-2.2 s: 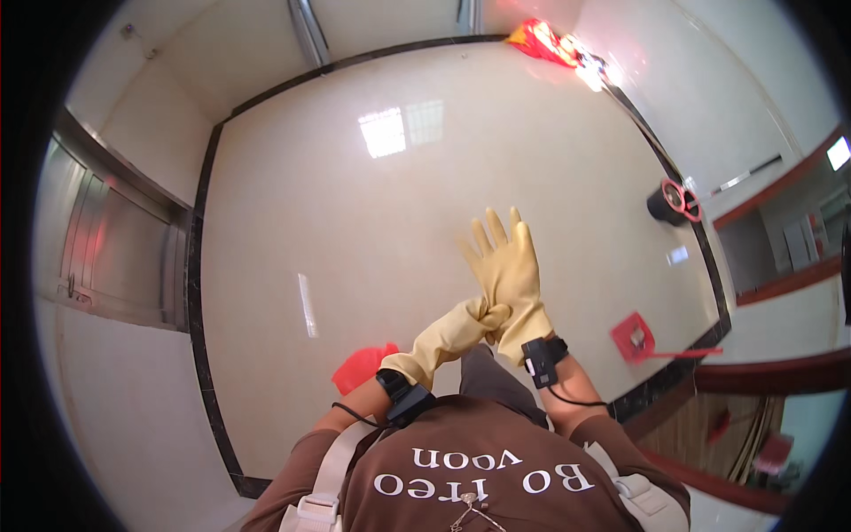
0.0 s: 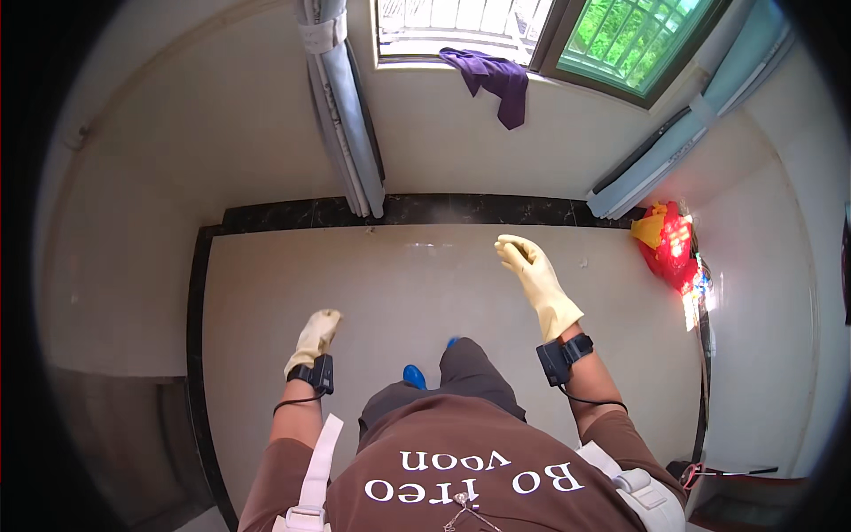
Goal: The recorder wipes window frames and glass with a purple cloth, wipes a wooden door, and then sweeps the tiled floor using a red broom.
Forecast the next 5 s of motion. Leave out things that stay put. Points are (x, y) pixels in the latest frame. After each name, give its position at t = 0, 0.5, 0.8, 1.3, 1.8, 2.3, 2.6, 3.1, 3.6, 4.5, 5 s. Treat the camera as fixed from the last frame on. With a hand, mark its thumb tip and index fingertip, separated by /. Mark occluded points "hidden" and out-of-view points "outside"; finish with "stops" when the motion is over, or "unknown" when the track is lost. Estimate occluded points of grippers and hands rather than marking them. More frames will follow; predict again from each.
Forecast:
purple cloth: (492, 77) (492, 77) (492, 77) (510, 122) (442, 83) (426, 113) (439, 110) (368, 114) (476, 105) (529, 80) (512, 101)
left hand: (336, 315)/(337, 322) (347, 245)/(349, 249) (354, 214)/(353, 211) (369, 194)/(357, 172) (365, 207)/(357, 179) (354, 203)/(347, 185) (411, 213)/(398, 198) (408, 180)/(399, 177) (487, 211)/(484, 213) (491, 195)/(492, 192) (485, 218)/(479, 218)
right hand: (506, 247)/(500, 239) (497, 171)/(496, 184) (474, 148)/(479, 137) (468, 150)/(474, 136) (385, 143)/(388, 137) (455, 154)/(441, 153) (486, 152)/(466, 148) (347, 173)/(353, 173) (490, 161)/(483, 160) (527, 158)/(521, 143) (503, 166)/(498, 154)

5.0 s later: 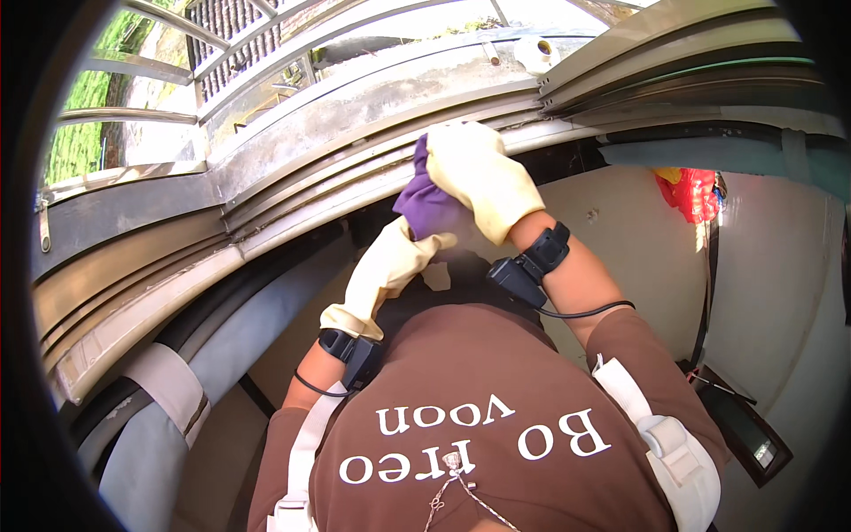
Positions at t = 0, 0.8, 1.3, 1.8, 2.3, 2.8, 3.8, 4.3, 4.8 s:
purple cloth: (425, 199) (403, 212) (454, 193) (495, 170) (645, 109) (651, 97) (536, 108) (589, 96) (687, 91)
left hand: (446, 243)/(442, 228) (427, 246)/(423, 236) (449, 214)/(447, 200) (477, 206)/(482, 190) (469, 101)/(463, 71) (498, 89)/(484, 59) (487, 107)/(470, 82) (489, 95)/(472, 65) (471, 86)/(462, 55)
right hand: (453, 172)/(443, 158) (402, 161)/(397, 151) (484, 235)/(491, 193) (508, 207)/(513, 174) (643, 119)/(655, 114) (660, 89)/(669, 84) (552, 127)/(555, 115) (566, 104)/(577, 98) (692, 81)/(697, 83)

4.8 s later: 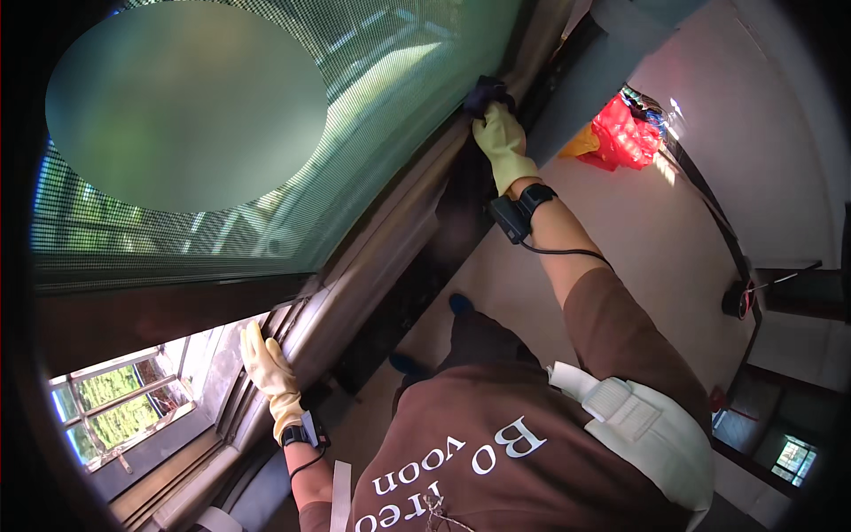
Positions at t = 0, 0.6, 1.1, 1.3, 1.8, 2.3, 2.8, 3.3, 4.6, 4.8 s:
purple cloth: (476, 133) (450, 166) (289, 316) (239, 159) (186, 321) hidden (357, 382) (475, 298) (406, 337) (415, 324)
sliding glass window panel: hidden hidden hidden hidden hidden hidden hidden hidden (200, 286) (222, 279)
left hand: (270, 341)/(253, 325) (267, 348)/(251, 334) (271, 383)/(246, 372) (281, 423)/(266, 413) (290, 459)/(281, 449) (281, 468)/(273, 456) (246, 449)/(221, 430) (224, 366)/(160, 435) (230, 333)/(214, 324) (243, 319)/(233, 309)
right hand: (472, 117)/(483, 109) (466, 119)/(467, 108) (313, 249)/(281, 241) (269, 47)/(184, 10) (222, 309)/(183, 317) unknown

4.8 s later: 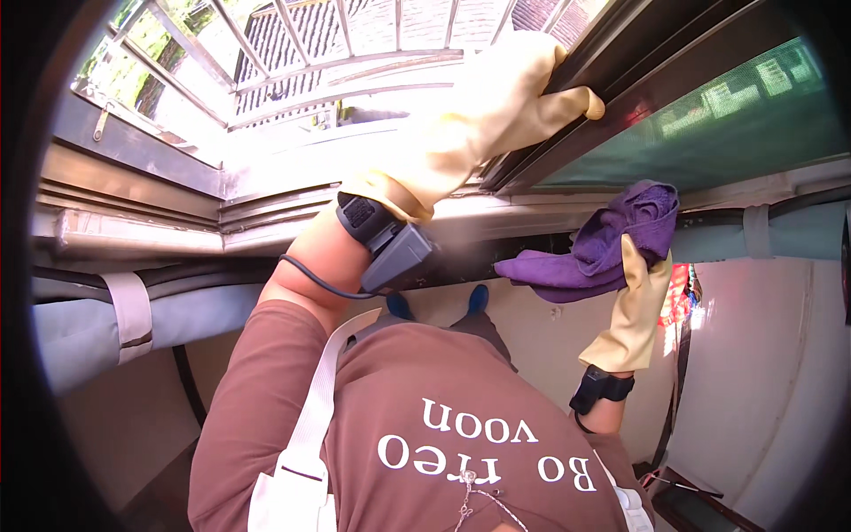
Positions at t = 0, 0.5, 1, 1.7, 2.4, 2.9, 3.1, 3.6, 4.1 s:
purple cloth: (605, 246) (609, 238) (334, 199) (539, 213) (539, 226) (446, 169) (351, 208) (155, 211) hidden
sliding glass window panel: (638, 86) (534, 118) (472, 151) (476, 143) (494, 110) outside outside hidden hidden
left hand: (590, 108)/(560, 91) (394, 96)/(387, 81) (290, 132)/(296, 105) (290, 97)/(290, 81) (274, 104)/(271, 70) (201, 149)/(235, 146) (186, 195)/(214, 186) (189, 201)/(200, 178) (128, 252)/(55, 275)
right hand: (624, 239)/(636, 220) (613, 236)/(637, 210) (381, 199)/(359, 184) (534, 221)/(529, 206) (550, 201)/(562, 184) (387, 192)/(381, 171) (343, 201)/(312, 188) (206, 149)/(103, 146) unknown

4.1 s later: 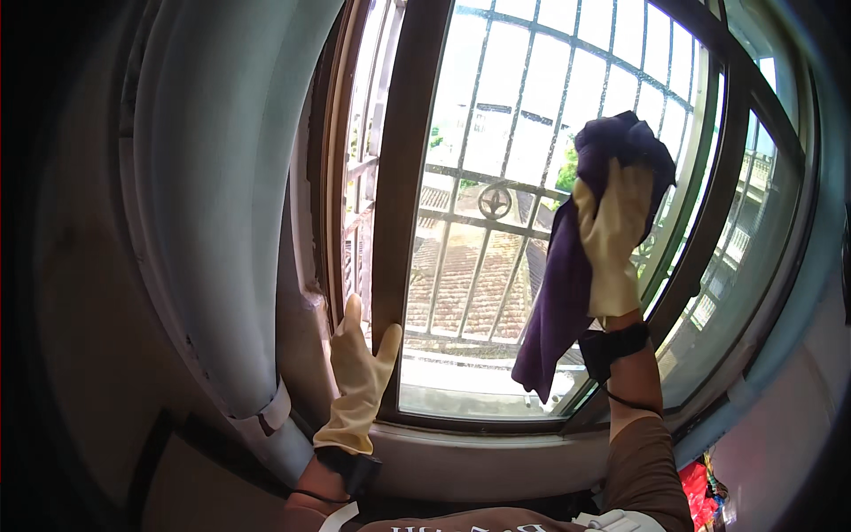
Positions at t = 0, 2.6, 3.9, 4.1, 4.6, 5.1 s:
purple cloth: (578, 239) (629, 380) (667, 374) (664, 361) (638, 427) (652, 437)
sliding glass window panel: (539, 206) (570, 272) (574, 253) stops
sliding glass window panel with latch: (731, 253) (731, 253) (722, 299) (710, 299) (710, 327) (702, 347)
left hand: (393, 331)/(357, 302) (571, 284)/(540, 246) (595, 266)/(595, 236) (597, 264)/(583, 229) (662, 298)/(651, 271) (667, 304)/(658, 280)
right hand: (571, 186)/(604, 160) (664, 336)/(672, 332) (682, 352)/(693, 347) (653, 368)/(665, 364) (647, 415)/(646, 412) (646, 443)/(643, 446)

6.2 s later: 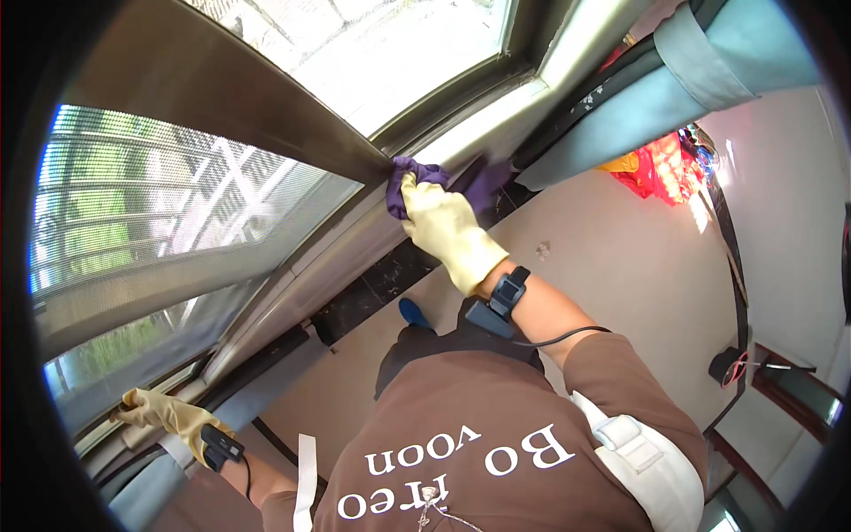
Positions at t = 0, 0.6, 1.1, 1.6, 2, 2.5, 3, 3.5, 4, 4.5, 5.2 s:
purple cloth: (419, 184) (490, 172) (534, 165) (345, 236) (412, 67) (364, 35) (252, 116) (197, 1) hidden hidden hidden
sliding glass window panel with latch: (179, 219) (240, 214) (249, 265) (240, 257) hidden hidden hidden hidden hidden hidden hidden
left hand: (123, 391)/(115, 398) (140, 357)/(124, 366) (159, 295)/(136, 307) (198, 278)/(166, 265) (237, 257)/(223, 240) (281, 299)/(271, 282) (352, 324)/(347, 310) (327, 330)/(323, 317) (306, 342)/(303, 331) (297, 347)/(292, 336) (305, 276)/(305, 263)
right hand: (420, 210)/(421, 173) (496, 178)/(494, 146) (529, 103)/(535, 83) (362, 231)/(344, 234) outside outside (244, 119)/(214, 135) unknown

